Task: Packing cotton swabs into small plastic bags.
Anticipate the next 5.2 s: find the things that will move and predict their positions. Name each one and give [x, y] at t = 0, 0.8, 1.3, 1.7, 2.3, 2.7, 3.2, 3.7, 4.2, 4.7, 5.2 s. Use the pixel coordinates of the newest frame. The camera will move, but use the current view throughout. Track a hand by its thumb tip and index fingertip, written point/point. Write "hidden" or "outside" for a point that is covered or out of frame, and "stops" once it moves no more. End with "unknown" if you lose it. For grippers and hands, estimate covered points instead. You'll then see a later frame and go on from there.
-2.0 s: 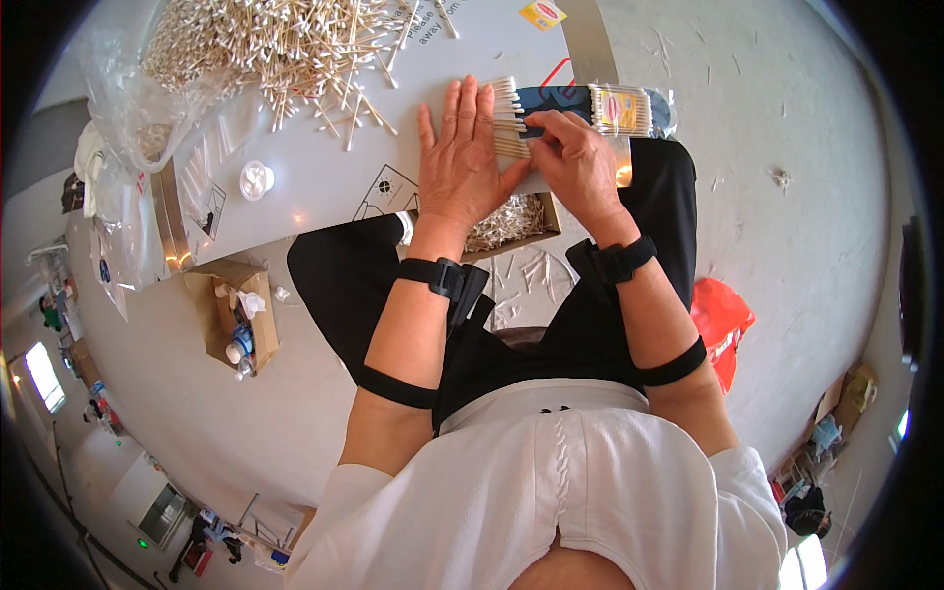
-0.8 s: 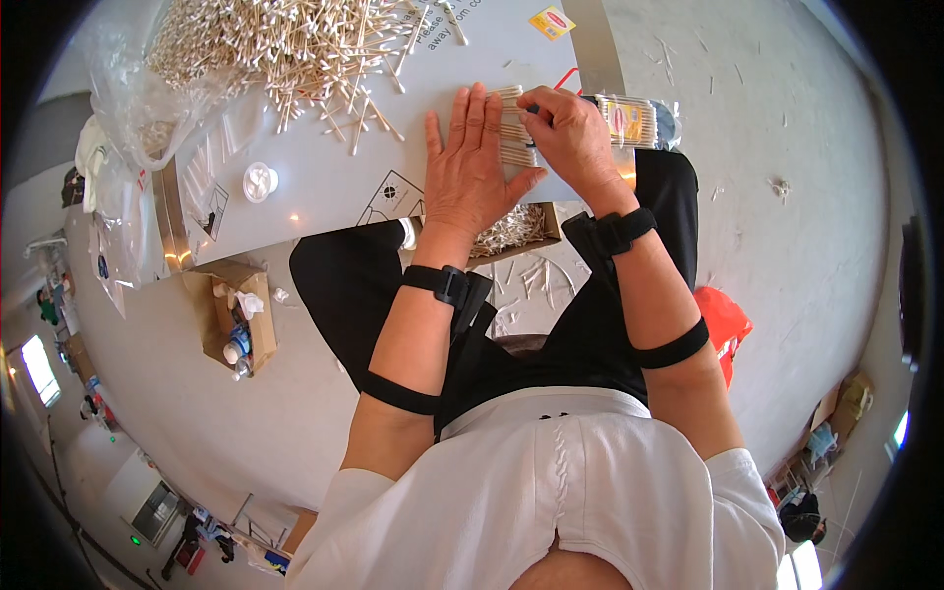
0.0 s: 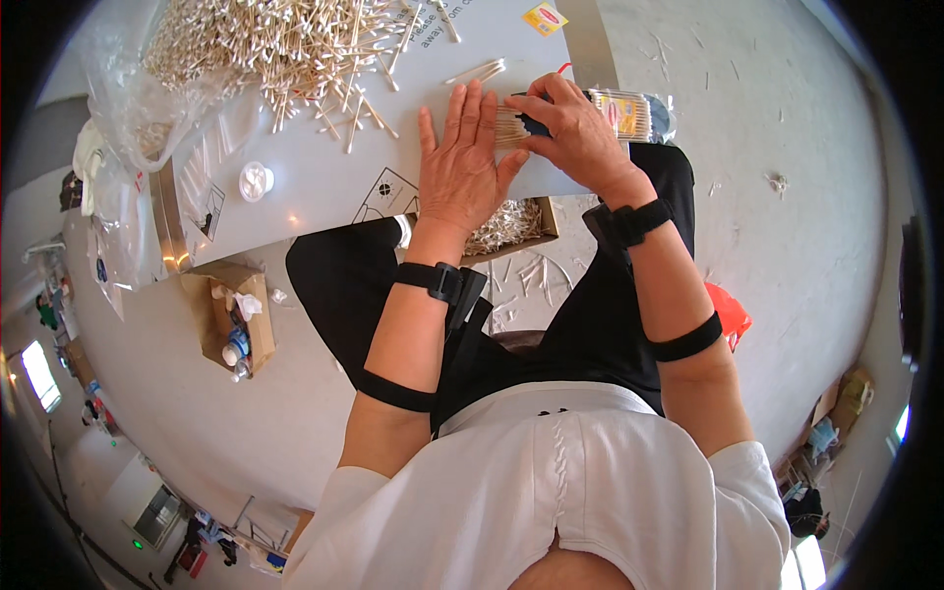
row of cotton swabs: [506, 127] [505, 128] [510, 128] [508, 129] [508, 126] [508, 128] [509, 130] [511, 127] [523, 124] [531, 120] [574, 115]
right hand: [525, 146]/[511, 101] [519, 222]/[524, 129] [534, 197]/[548, 124] [537, 187]/[536, 136] [532, 153]/[536, 143] [531, 147]/[536, 141] [537, 155]/[542, 140] [547, 139]/[552, 126] [550, 181]/[558, 118] [567, 175]/[617, 95] [590, 166]/[623, 96]

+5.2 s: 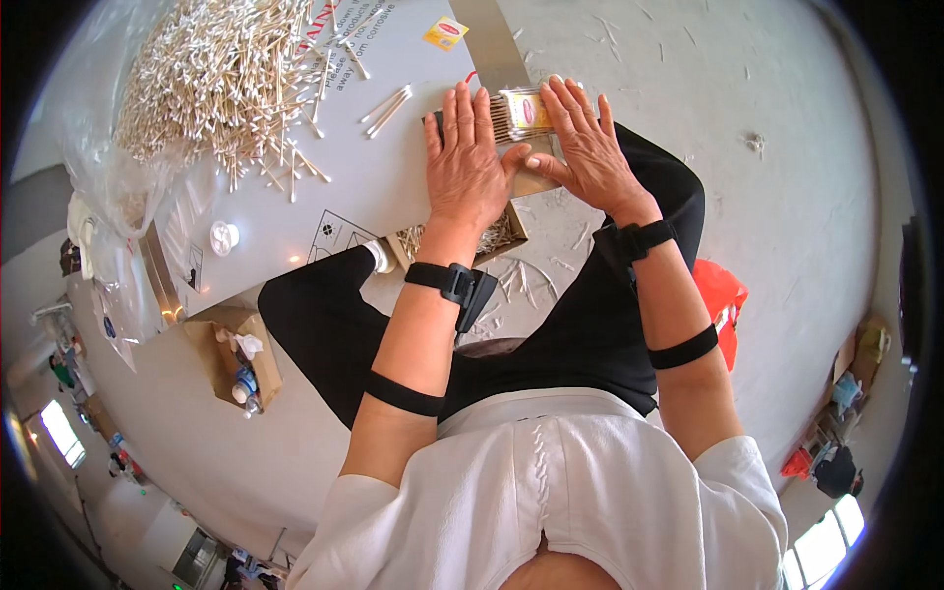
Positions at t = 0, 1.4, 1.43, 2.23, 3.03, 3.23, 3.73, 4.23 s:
small bunch of cotton swabs: [386, 111] [386, 111] [386, 111] [386, 111] [379, 161] [379, 171] [391, 169] [395, 167]
left hand: [527, 145]/[479, 90] [447, 91]/[440, 66] [447, 90]/[441, 66] [420, 131]/[402, 117] [340, 168]/[303, 164] [351, 155]/[341, 141] [299, 179]/[289, 155] [357, 130]/[359, 122]
right hand: [523, 168]/[547, 88] [560, 82]/[545, 78] [561, 83]/[545, 78] [583, 87]/[604, 80] [408, 150]/[406, 146] [411, 163]/[408, 158] [421, 164]/[420, 127] [424, 166]/[421, 131]

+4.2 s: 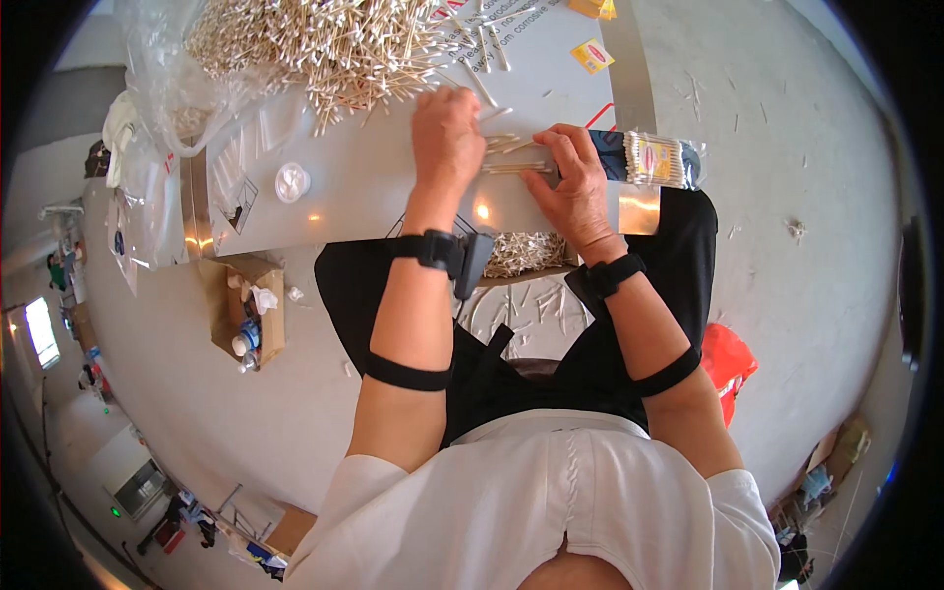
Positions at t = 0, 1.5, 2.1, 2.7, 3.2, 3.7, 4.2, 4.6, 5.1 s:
row of cotton swabs: [506, 143] [509, 146] [496, 145] [496, 146] [499, 146] [497, 143] [507, 145] [504, 154] [524, 157]
left hand: [468, 116]/[474, 109] [483, 105]/[484, 101] [404, 116]/[407, 111] [436, 122]/[431, 125] [450, 196]/[449, 191] [445, 165]/[439, 138] [488, 116]/[495, 98] [452, 123]/[444, 98] [489, 124]/[474, 95]
right hand: [531, 175]/[540, 140] [526, 173]/[537, 138] [524, 171]/[538, 128] [526, 170]/[539, 131] [528, 170]/[541, 132] [527, 172]/[531, 145] [523, 173]/[520, 158] [550, 143]/[572, 113] [563, 123]/[556, 100]

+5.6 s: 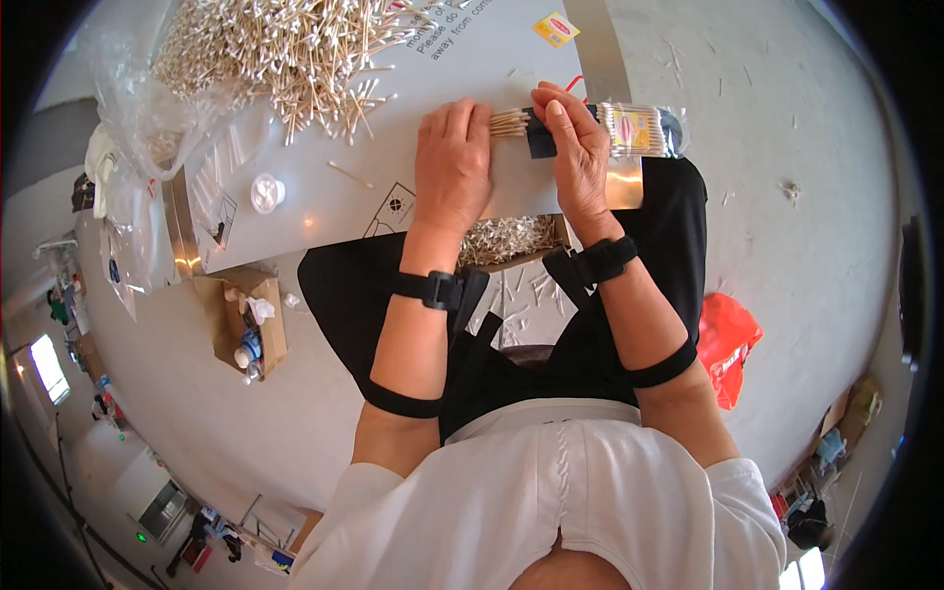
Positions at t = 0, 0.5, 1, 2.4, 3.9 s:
left hand: [491, 149]/[485, 102] [533, 177]/[493, 109] unknown
right hand: [554, 101]/[537, 91] [567, 99]/[547, 92] [568, 100]/[545, 92] [535, 143]/[544, 150] [550, 132]/[554, 132]

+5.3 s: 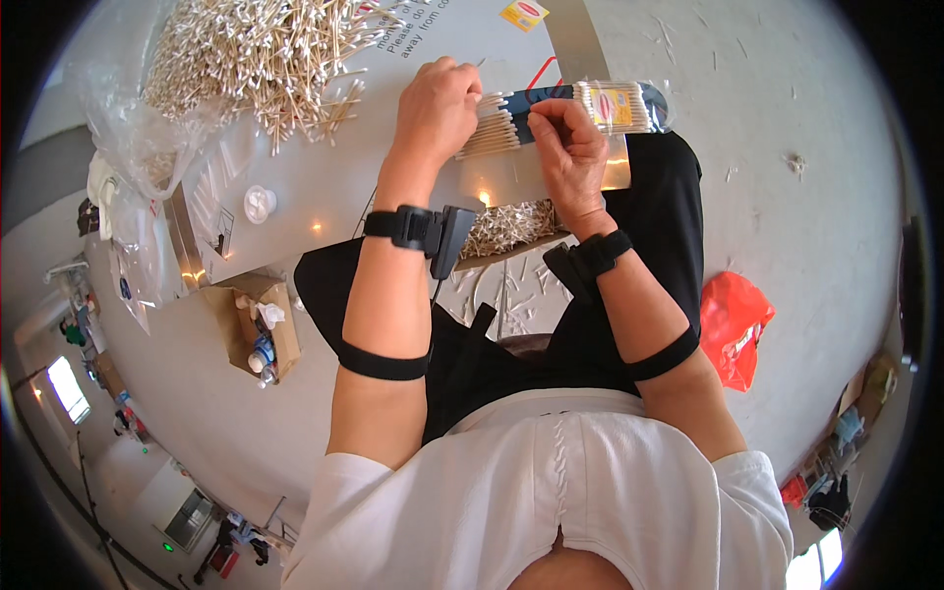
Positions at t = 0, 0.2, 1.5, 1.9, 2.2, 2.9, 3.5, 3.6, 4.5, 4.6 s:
left hand: [472, 92]/[469, 86] [456, 98]/[448, 78] [515, 174]/[467, 112] [409, 101]/[399, 69] [353, 127]/[357, 91] [475, 197]/[423, 150] [528, 175]/[476, 100] [529, 175]/[475, 100] [523, 172]/[476, 103] [523, 172]/[476, 103]
right hand: [529, 118]/[535, 115] [540, 104]/[537, 93] [554, 89]/[532, 72] [515, 82]/[505, 58] [549, 82]/[530, 65] [554, 165]/[552, 158] [531, 140]/[528, 137] [530, 140]/[527, 138] [528, 142]/[524, 135] [527, 139]/[522, 129]

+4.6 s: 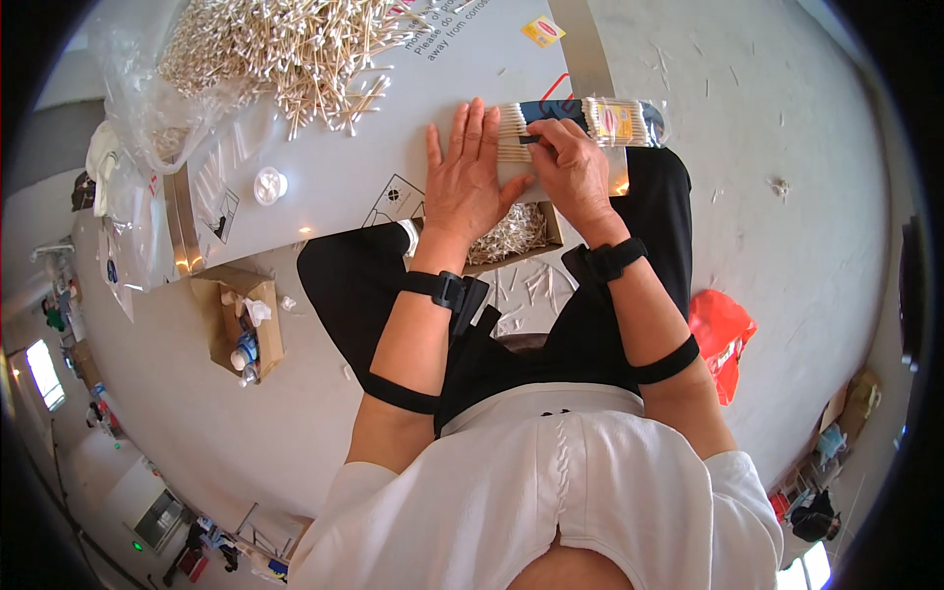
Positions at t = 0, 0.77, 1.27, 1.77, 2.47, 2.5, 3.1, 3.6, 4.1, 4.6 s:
row of cotton swabs: [509, 133] [509, 134] [509, 134] [508, 135] [511, 134] [511, 134] [510, 134] [535, 128] [578, 121] [573, 119]
left hand: [528, 177]/[492, 109] [529, 178]/[492, 109] [528, 178]/[492, 109] [532, 178]/[490, 109] [529, 172]/[492, 110] [528, 171]/[492, 110] [520, 167]/[488, 108] [545, 161]/[511, 104] [601, 152]/[562, 96] [585, 128]/[544, 79]
right hand: [536, 146]/[532, 137] [532, 147]/[529, 132] [531, 144]/[529, 126] [529, 130]/[525, 113] [532, 151]/[524, 110] [532, 150]/[525, 111] [562, 151]/[566, 111] [592, 152]/[623, 100] unknown

